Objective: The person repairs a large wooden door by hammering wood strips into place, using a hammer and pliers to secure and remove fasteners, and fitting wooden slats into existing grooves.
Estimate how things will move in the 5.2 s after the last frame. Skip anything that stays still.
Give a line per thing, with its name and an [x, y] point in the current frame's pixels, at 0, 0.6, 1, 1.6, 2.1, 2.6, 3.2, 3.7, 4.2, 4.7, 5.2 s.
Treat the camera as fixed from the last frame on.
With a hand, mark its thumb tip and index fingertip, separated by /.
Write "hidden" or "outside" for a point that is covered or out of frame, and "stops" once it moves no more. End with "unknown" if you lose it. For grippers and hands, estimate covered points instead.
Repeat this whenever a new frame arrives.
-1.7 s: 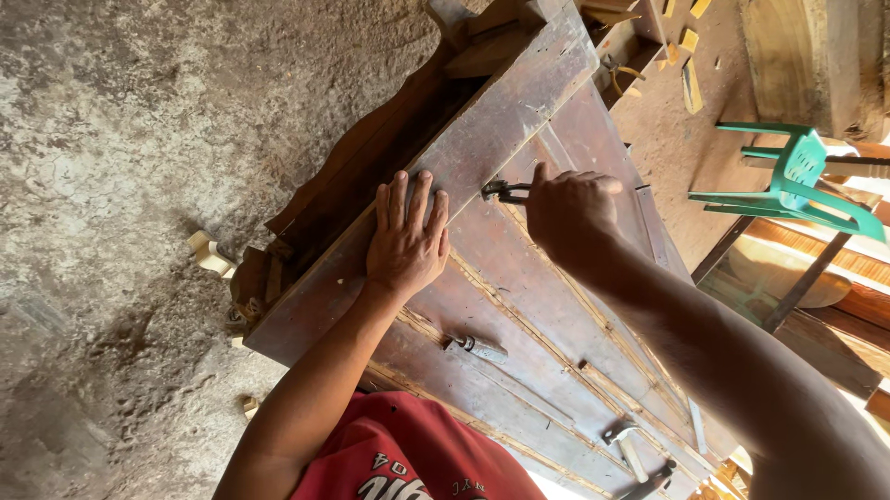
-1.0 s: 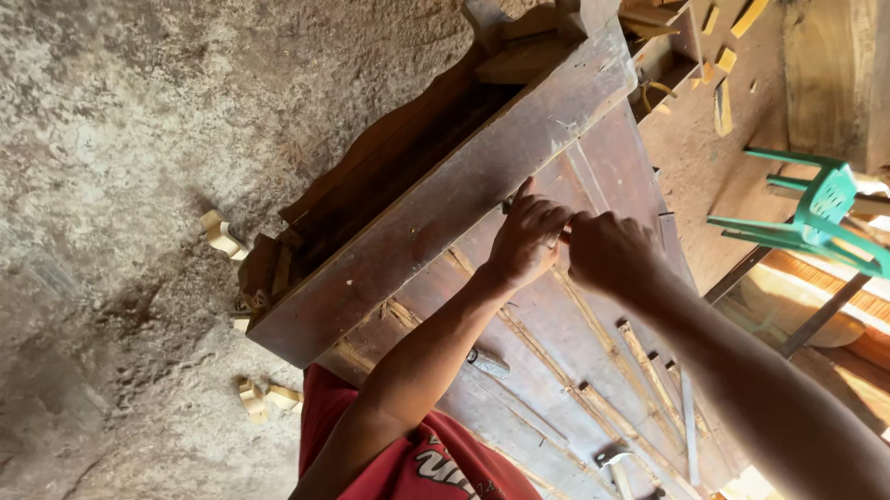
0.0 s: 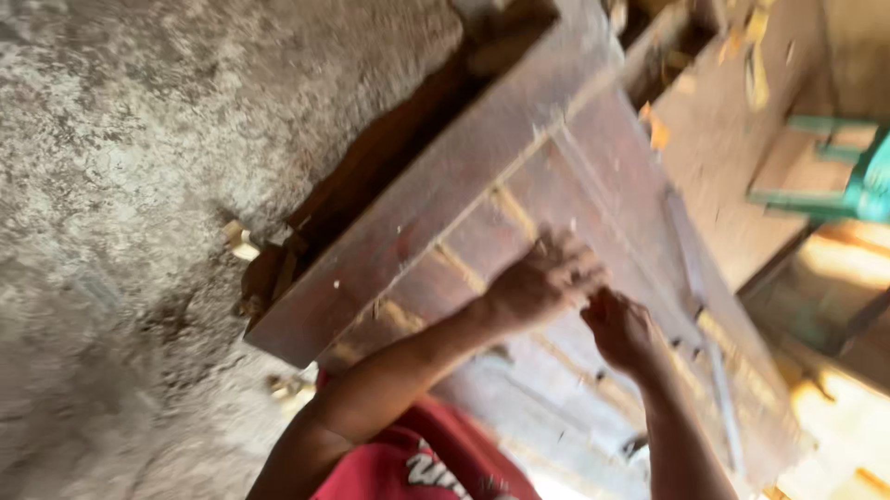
orange-handled pincers: [591, 289] [586, 364] [586, 364] [586, 364] [556, 352] [658, 417] [654, 384] [639, 464] [604, 473] stops
dark-handled chisel: [494, 356] [468, 360] [474, 383] [576, 471] [600, 475] stops
left hand: [573, 300]/[597, 273] [477, 240]/[473, 180] [434, 229]/[424, 161] [455, 388]/[479, 367] [461, 392]/[471, 367] [567, 353]/[592, 322] [575, 349]/[598, 319] [577, 348]/[601, 318] [552, 334]/[568, 303] [548, 322]/[565, 288] [577, 346]/[607, 313]
right hand: [585, 315]/[591, 288] [479, 389]/[500, 353] [487, 411]/[496, 399] [567, 465]/[594, 468] [521, 357]/[533, 342] [647, 436]/[637, 410] [648, 384]/[642, 388] [635, 458]/[624, 438] [576, 475]/[587, 454] [562, 467]/[578, 450] [664, 425]/[697, 416]

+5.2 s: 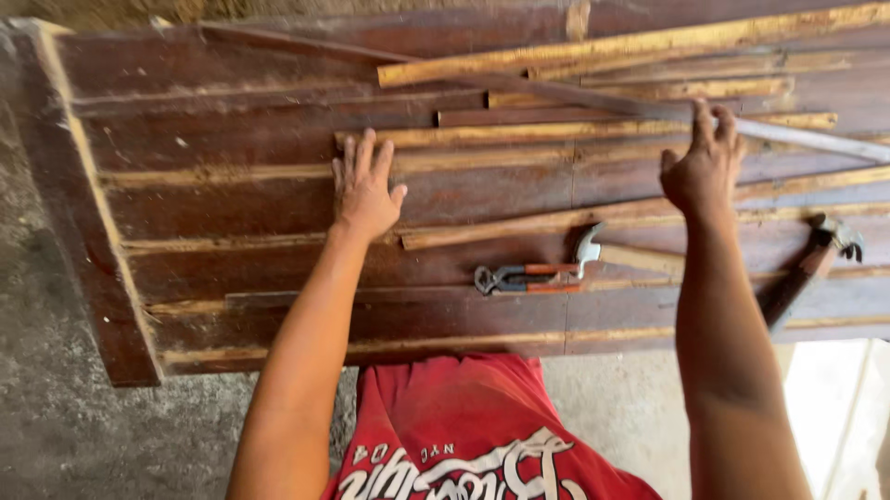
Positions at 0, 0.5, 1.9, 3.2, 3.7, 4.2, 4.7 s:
long wood strip, brown on one face: [598, 101] [566, 119] [485, 208] [450, 271] [449, 267] [526, 251] [504, 233]
medium golden wood strip: hidden hidden hidden hidden hidden [555, 93] [584, 114]
left hand: [403, 191]/[387, 143] [395, 208]/[385, 160] [378, 246]/[376, 223] [396, 266]/[391, 252] [412, 211]/[408, 180] [478, 107]/[485, 84] [463, 172]/[493, 120]
right hand: [667, 156]/[697, 103] [667, 151]/[678, 154] [608, 249]/[612, 239] [575, 289]/[576, 270] [573, 285]/[568, 272] [607, 265]/[608, 252] [645, 132]/[679, 66]

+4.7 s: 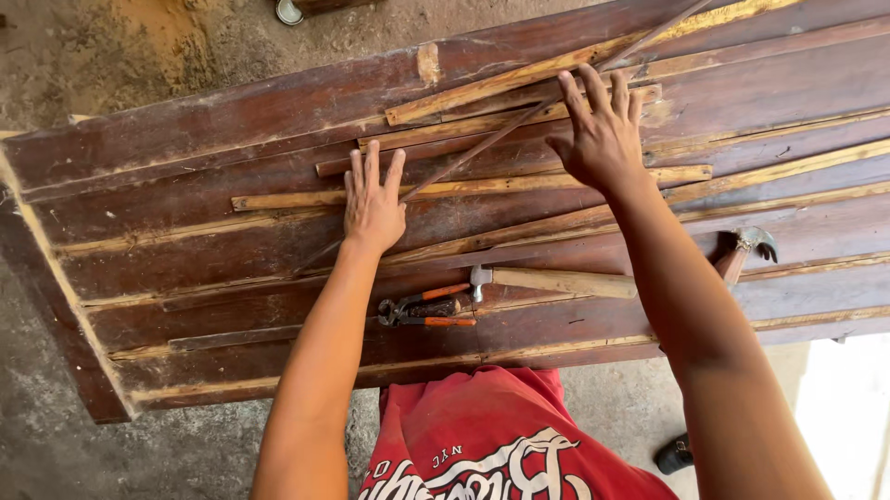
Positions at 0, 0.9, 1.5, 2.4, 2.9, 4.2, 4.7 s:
long wood strip, brown on one face: [445, 261] [445, 261] [445, 261] [442, 240] [529, 153] [507, 230] [456, 313]
medium golden wood strip: [508, 128] [476, 206] stops
short wood strip, pale on one face: [510, 119] [502, 184] [486, 181] stops
short brown wood strip: [285, 333] [285, 333] [285, 333] [285, 333] [285, 333] [237, 310] [223, 329]
left hand: [389, 203]/[403, 153] [405, 225]/[387, 180] [400, 255]/[391, 208] [375, 261]/[361, 241] [339, 251]/[331, 236] [336, 298]/[332, 284] [369, 334]/[359, 306]
right hand: [545, 142]/[559, 79] [556, 167]/[562, 133] [541, 165]/[536, 128] [534, 234]/[540, 224] [588, 184]/[605, 187] [610, 301]/[632, 282] [590, 327]/[602, 312]

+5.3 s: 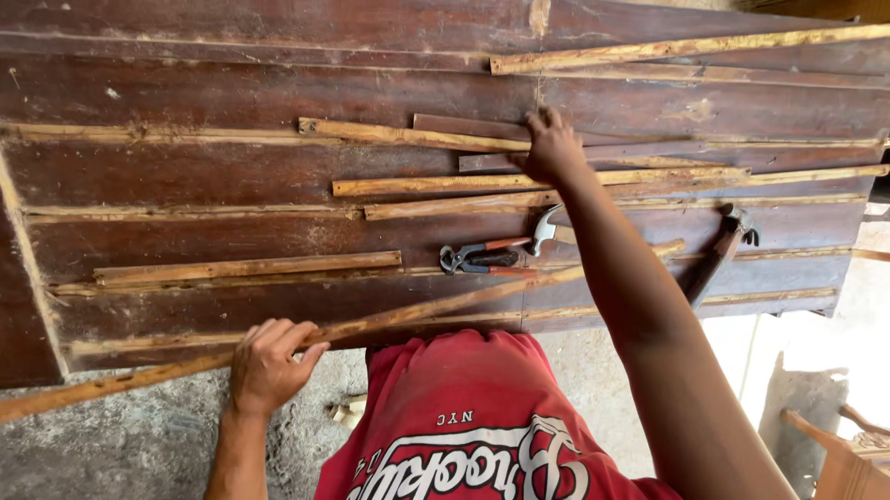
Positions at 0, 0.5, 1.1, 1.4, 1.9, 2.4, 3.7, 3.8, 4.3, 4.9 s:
claw hammer with dark handle: [716, 257] [716, 257] [716, 257] [716, 257] [716, 257] [721, 267] [646, 281] [646, 281] [646, 281] [726, 276]
long wood strip, brown on one face: [375, 322] [368, 314] [388, 262] [399, 246] [424, 209] [357, 238] stops
long yellowish wood strip: [702, 46] [702, 46] [702, 46] [702, 46] [702, 46] [732, 40] [557, 105] [544, 113] [548, 191] [506, 203]
medium yellowish wood strip: [494, 144] [473, 147] [491, 223] [476, 232] [499, 226] [499, 226] [499, 226] [499, 226] hidden hidden
medium golden wood strip: [542, 181] [522, 187] [522, 230] [514, 241] [470, 243] stops
short wood strip, pale on one face: [581, 154] [525, 160] [516, 210] hidden hidden hidden hidden hidden hidden hidden
short reddish-brown wood strip: [528, 133] [552, 144] [556, 209] [516, 217] [450, 231] stops
long tan wood strip: [633, 189] [633, 189] [616, 220] [620, 207] [614, 226] stops
left hand: [326, 347]/[313, 330] [354, 324]/[346, 307] [377, 269]/[370, 251] [380, 257]/[368, 240] [373, 220]/[361, 191] [495, 103]/[503, 60] [436, 170]/[440, 133] [441, 158]/[449, 133] [384, 214]/[394, 202] [453, 242]/[455, 222]
right hand: [508, 158]/[528, 115] [514, 204]/[523, 144] [488, 236]/[496, 204] [494, 209]/[497, 188] [682, 291]/[706, 264] [667, 290]/[717, 262] [630, 135]/[639, 85] [635, 118]/[640, 68] [606, 189]/[606, 177] [729, 260]/[752, 240]

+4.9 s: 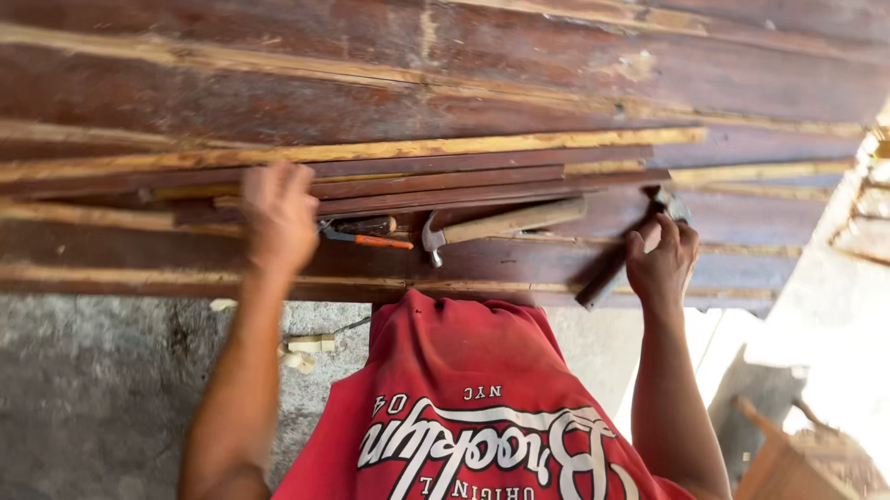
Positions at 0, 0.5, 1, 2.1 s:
claw hammer with pale handle: [503, 225] [503, 225] [351, 228] [313, 127]
claw hammer with dark handle: [633, 250] [620, 227] [564, 267] [626, 179]
left hand: [308, 198]/[307, 175] [406, 257]/[413, 240] [339, 248]/[294, 214] [323, 182]/[288, 102]
right hand: [630, 233]/[657, 212] [595, 248]/[644, 222] [543, 285]/[550, 261] [606, 206]/[636, 173]

